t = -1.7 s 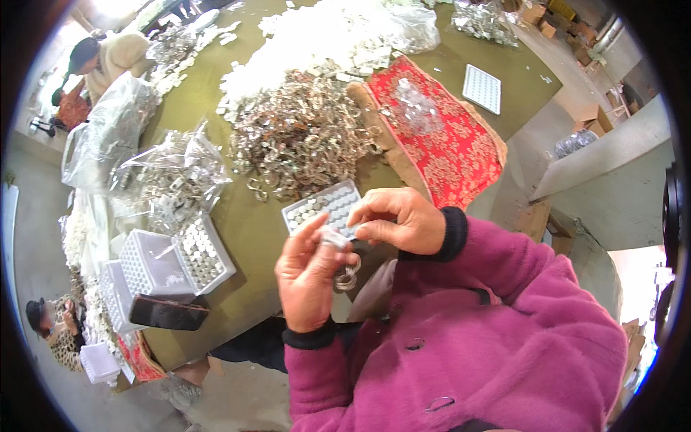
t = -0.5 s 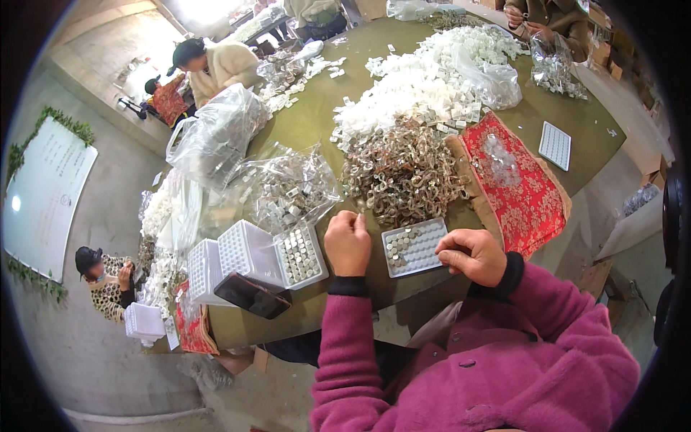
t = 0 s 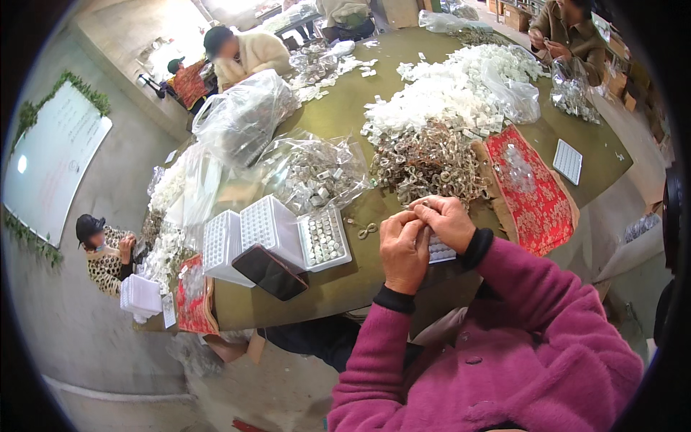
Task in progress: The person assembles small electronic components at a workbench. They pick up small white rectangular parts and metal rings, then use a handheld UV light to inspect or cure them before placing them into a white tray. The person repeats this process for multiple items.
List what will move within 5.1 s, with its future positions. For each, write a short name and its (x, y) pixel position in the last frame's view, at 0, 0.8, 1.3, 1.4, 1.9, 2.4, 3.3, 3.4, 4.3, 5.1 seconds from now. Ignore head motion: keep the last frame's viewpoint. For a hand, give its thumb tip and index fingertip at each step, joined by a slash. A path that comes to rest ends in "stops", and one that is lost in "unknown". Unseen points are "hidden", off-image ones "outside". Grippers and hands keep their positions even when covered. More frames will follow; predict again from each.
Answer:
white hinged plastic casing: hidden hidden hidden hidden hidden hidden hidden hidden (398, 167) (422, 239)
white tray partly filled with button batteries: (438, 247) (438, 247) (438, 247) (438, 247) (438, 247) (438, 247) (477, 233) stops
left hand: (426, 225)/(421, 215) (457, 243)/(456, 234) (472, 243)/(476, 231) (477, 242)/(481, 231) (489, 237)/(492, 230) (478, 251)/(479, 238) (461, 239)/(438, 215) (431, 188)/(416, 170) (397, 181)/(395, 175) (420, 254)/(407, 243)
right hand: (415, 207)/(410, 207) (469, 248)/(465, 225) (484, 241)/(484, 236) (487, 241)/(486, 235) (500, 239)/(501, 232) (488, 243)/(485, 235) (505, 227)/(508, 218) (505, 226)/(508, 219) (504, 219)/(506, 215) (461, 225)/(461, 223)

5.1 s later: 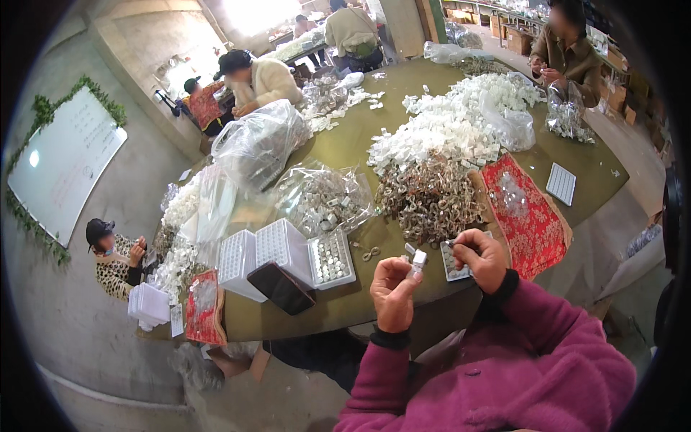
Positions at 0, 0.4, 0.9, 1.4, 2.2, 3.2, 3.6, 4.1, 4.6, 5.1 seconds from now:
white hinged plastic casing: (419, 260) (434, 274) (422, 288) (424, 288) (442, 284) (469, 287) (463, 286) (442, 283) (447, 289) (450, 277)
white hinged plastic casing: (410, 249) (402, 267) stops
left hand: (417, 274)/(405, 264) (430, 283)/(428, 272) (429, 289)/(425, 279) (433, 292)/(425, 277) (449, 288)/(445, 273) (478, 290)/(473, 275) (468, 290)/(462, 281) (446, 285)/(444, 273) (451, 292)/(451, 280) (459, 291)/(452, 276)
right hand: (455, 248)/(455, 246) (433, 253)/(432, 252) (432, 274)/(431, 268) (441, 287)/(439, 282) (466, 285)/(467, 276) (484, 285)/(485, 287) (482, 285)/(481, 289) (468, 254)/(471, 249) (474, 252)/(475, 251) (467, 279)/(466, 272)

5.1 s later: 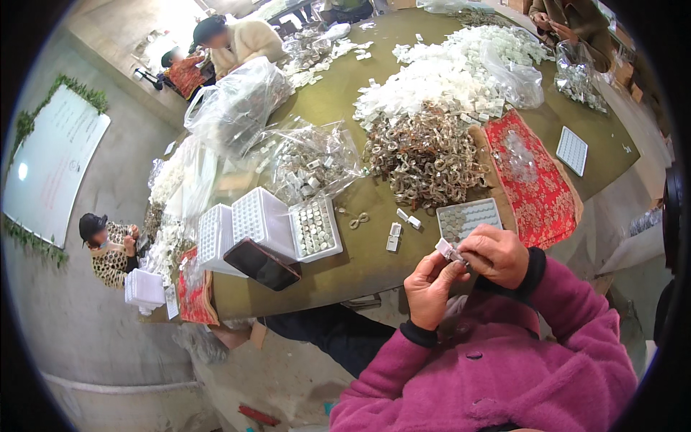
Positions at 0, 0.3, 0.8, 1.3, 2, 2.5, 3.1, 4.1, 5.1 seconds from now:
white hinged plastic casing: (448, 251) (448, 255) (446, 260) (452, 259) (430, 256) (438, 253) (445, 271) (444, 279) (452, 258)
metal keychain clasp with ring: (461, 259) (461, 264) (461, 272) (466, 281) (456, 269) (458, 277) (461, 287) (474, 291) (475, 262)
left hand: (459, 266)/(451, 248) (452, 269)/(448, 257) (450, 272)/(446, 256) (456, 277)/(453, 261) (432, 267)/(434, 253) (438, 268)/(440, 255) (451, 283)/(450, 269) (442, 288)/(438, 271) (452, 267)/(444, 253)
right hand: (467, 255)/(467, 247) (464, 264)/(462, 266) (468, 262)/(462, 256) (469, 275)/(468, 263) (460, 249)/(457, 239) (456, 273)/(451, 257) (458, 278)/(458, 267) (456, 278)/(455, 289) (532, 187)/(532, 180)

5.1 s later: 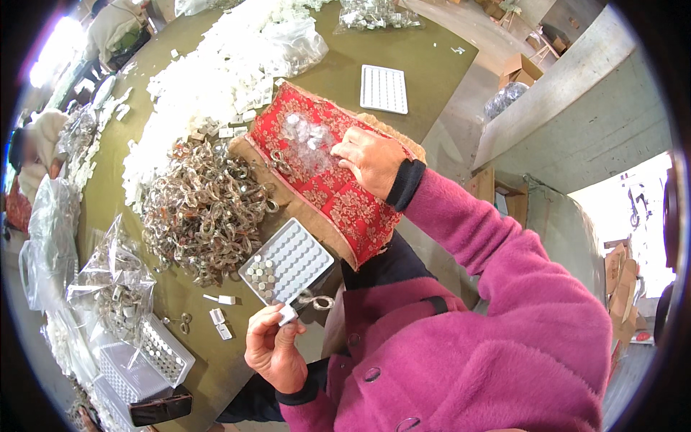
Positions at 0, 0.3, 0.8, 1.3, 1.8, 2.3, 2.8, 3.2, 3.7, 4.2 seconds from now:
white hinged plastic casing: (287, 314) (286, 317) (293, 320) (305, 319) (303, 318) (300, 319) (293, 293) (295, 292) (296, 302) (303, 308)
metal keychain clasp with ring: (315, 301) (318, 325) (322, 340) (328, 346) (325, 344) (321, 346) (304, 330) (311, 313) (310, 323) (309, 344)
left hand: (294, 323)/(275, 316) (288, 321)/(272, 313) (290, 325)/(277, 319) (302, 327)/(286, 316) (299, 324)/(287, 314) (295, 324)/(282, 315) (284, 301)/(276, 286) (279, 300)/(278, 279) (278, 306)/(281, 285) (291, 311)/(290, 291)
right hand: (344, 162)/(341, 154) (340, 159)/(341, 155) (331, 177)/(333, 175) (323, 195)/(316, 190) (332, 181)/(323, 182) (334, 185)/(336, 176) (314, 231)/(312, 233) (303, 282)/(304, 273) (308, 297)/(304, 288) (313, 294)/(306, 288)

